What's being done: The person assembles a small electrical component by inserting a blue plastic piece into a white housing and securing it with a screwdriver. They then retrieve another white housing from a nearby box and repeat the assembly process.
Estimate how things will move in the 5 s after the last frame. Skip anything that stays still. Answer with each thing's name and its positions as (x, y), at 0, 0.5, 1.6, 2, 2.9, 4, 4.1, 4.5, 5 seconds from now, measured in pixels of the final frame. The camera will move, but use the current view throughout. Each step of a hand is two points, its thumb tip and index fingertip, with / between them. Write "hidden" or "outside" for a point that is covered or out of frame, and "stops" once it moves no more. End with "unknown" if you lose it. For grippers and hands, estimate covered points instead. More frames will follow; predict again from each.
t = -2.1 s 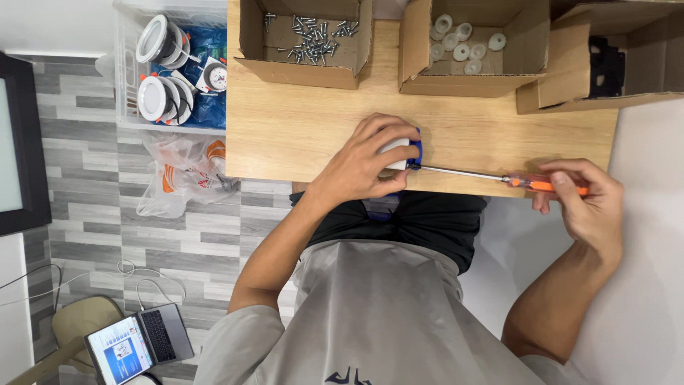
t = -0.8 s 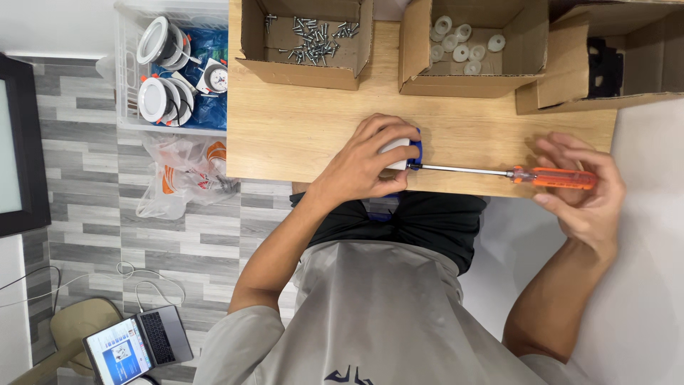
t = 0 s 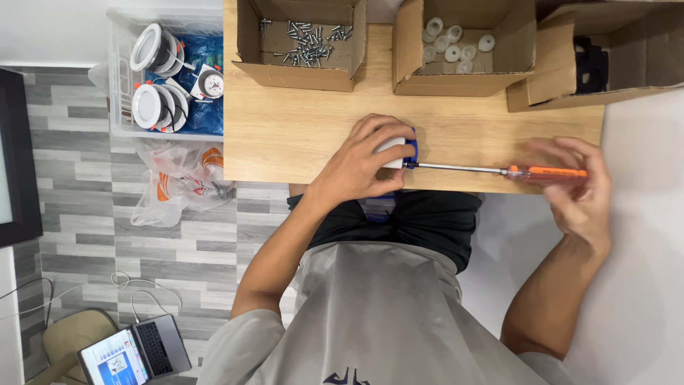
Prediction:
orange-handled screwdriver: (502, 171) (501, 170) (496, 184) (499, 173) (492, 141) (483, 139) (483, 138) (480, 129) (473, 128)
left hand: (401, 163)/(412, 154) (403, 164)/(413, 156) (402, 169)/(412, 159) (409, 170)/(415, 157) (356, 124)/(359, 133) (388, 335)/(392, 344) (405, 326)/(429, 332) (473, 339)/(468, 332) (406, 287)/(427, 284)
right hand: (545, 184)/(557, 144) (546, 187)/(568, 154) (533, 208)/(545, 209) (543, 203)/(558, 202) (533, 160)/(542, 152) (515, 157)/(528, 150) (516, 154)/(528, 148) (508, 150)/(519, 142) (502, 146)/(507, 140)

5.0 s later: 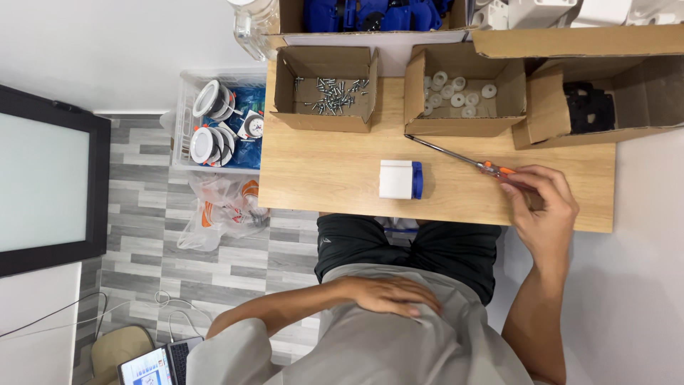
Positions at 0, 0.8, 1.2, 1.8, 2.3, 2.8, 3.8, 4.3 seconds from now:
white plastic housing: (397, 180) (397, 180) (397, 180) (401, 177) (400, 182) (375, 167) stops
blue socket with flip lid and black back: (417, 180) (417, 180) (419, 179) (423, 180) (422, 183) (419, 185) (442, 192) (429, 193)
black rubber gasket: hidden hidden hidden hidden hidden (422, 185) (434, 187) (586, 91)
left hand: (416, 314)/(439, 314) outside (407, 305)/(432, 305) (429, 244)/(435, 225) (414, 203)/(413, 167) (395, 188)/(383, 158) (432, 180)/(441, 174) (609, 84)/(584, 98)
right hand: (506, 181)/(510, 176) (408, 212)/(418, 153) (404, 205)/(418, 152) (411, 203)/(420, 160) (413, 201)/(420, 161) (411, 199)/(426, 165) (422, 212)/(459, 169) (417, 207)/(448, 169)

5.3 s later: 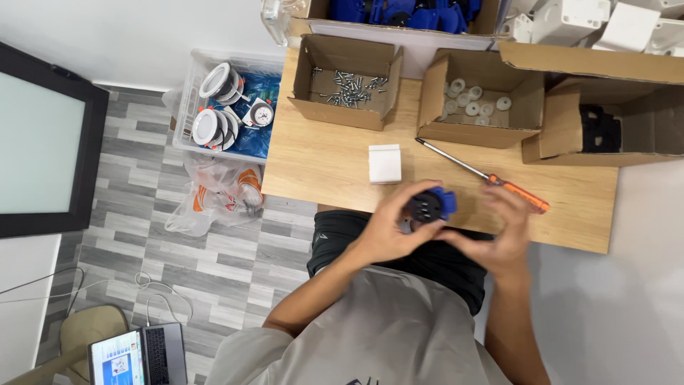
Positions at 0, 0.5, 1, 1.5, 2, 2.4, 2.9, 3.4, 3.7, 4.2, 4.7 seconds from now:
orange-handled screwdriver: (483, 175) (479, 175) (467, 204) (441, 220) (441, 227) (432, 225) (439, 233) (440, 235) (438, 244) (444, 235) (442, 235)
blue socket with flip lid and black back: (431, 205) (368, 178) (370, 169) (371, 175) (375, 182) (379, 185) (381, 185) (384, 191) stops
left hand: (442, 226)/(439, 182) (388, 187)/(369, 159) (390, 175)/(380, 152) (386, 184)/(385, 158) (386, 193)/(391, 167) (388, 195)/(396, 173) (388, 195)/(396, 172) (391, 202)/(399, 180) (391, 202)/(402, 181) stops
right hand: (441, 228)/(486, 202) (495, 187)/(497, 183) (476, 225)/(484, 209) (452, 236)/(458, 227) (449, 241)/(452, 227) (437, 246)/(436, 226) (449, 251)/(445, 232) (448, 250)/(444, 234) (441, 259)/(438, 235) (453, 258)/(450, 238) (454, 251)/(450, 233)

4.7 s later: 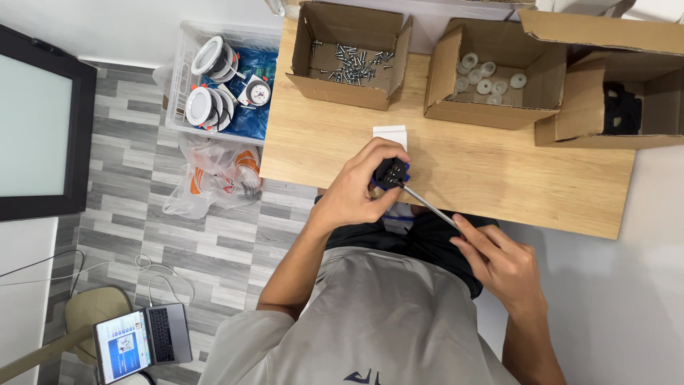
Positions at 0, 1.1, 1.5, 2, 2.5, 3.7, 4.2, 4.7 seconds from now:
orange-handled screwdriver: (448, 220) (453, 235) (466, 223) (491, 186) (471, 172) (451, 156) stops
blue socket with flip lid and black back: (390, 173) (394, 181) (365, 164) (372, 165) (448, 219) (450, 187) stops
left hand: (398, 186)/(409, 158) (394, 192)/(410, 169) (384, 172)/(373, 148) (381, 192)/(370, 144) (436, 212)/(471, 194) (439, 158)/(470, 176) stops
right hand: (460, 237)/(456, 218) (462, 256)/(454, 229) (472, 235)/(468, 221) (496, 198)/(496, 184) (477, 185)/(470, 167) (475, 147)/(462, 140) (475, 131)/(463, 130) (470, 133)/(460, 134)

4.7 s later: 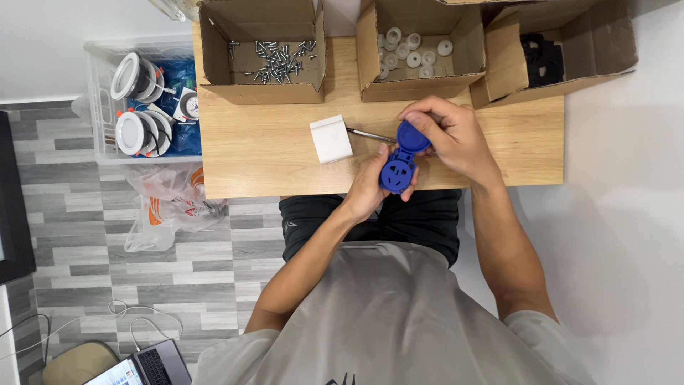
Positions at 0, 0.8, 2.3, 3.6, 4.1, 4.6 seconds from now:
left hand: (384, 145)/(418, 153) (379, 141)/(412, 152) (408, 204)/(397, 150) (406, 190)/(395, 146) (404, 189)/(400, 148) (402, 187)/(405, 158)
right hand: (406, 114)/(397, 117) (400, 131)/(396, 124) (397, 193)/(412, 171) (413, 188)/(431, 172) (413, 180)/(419, 185) (429, 181)/(425, 150)

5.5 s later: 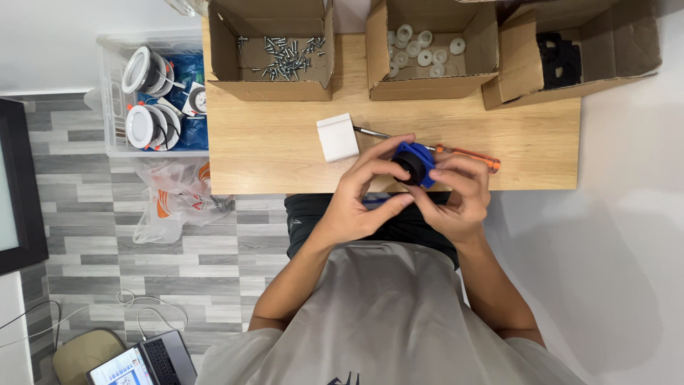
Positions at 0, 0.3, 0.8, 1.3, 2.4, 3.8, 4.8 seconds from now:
white plastic housing: (338, 138) (338, 138) (338, 138) (338, 138) (335, 140) (382, 167) (385, 173)
blue socket with flip lid and black back: (413, 165) (409, 172) (362, 84) outside hidden hidden hidden
left hand: (411, 197)/(410, 176) (421, 203)/(412, 142) (386, 116)/(376, 51) outside (347, 170)/(340, 115) (387, 196)/(377, 143) (384, 200)/(380, 151)
right hand: (405, 182)/(433, 170) (405, 187)/(414, 180) (382, 183)/(400, 163) (375, 179)/(377, 169) (369, 182)/(374, 163) (404, 193)/(411, 122) (390, 196)/(410, 132)

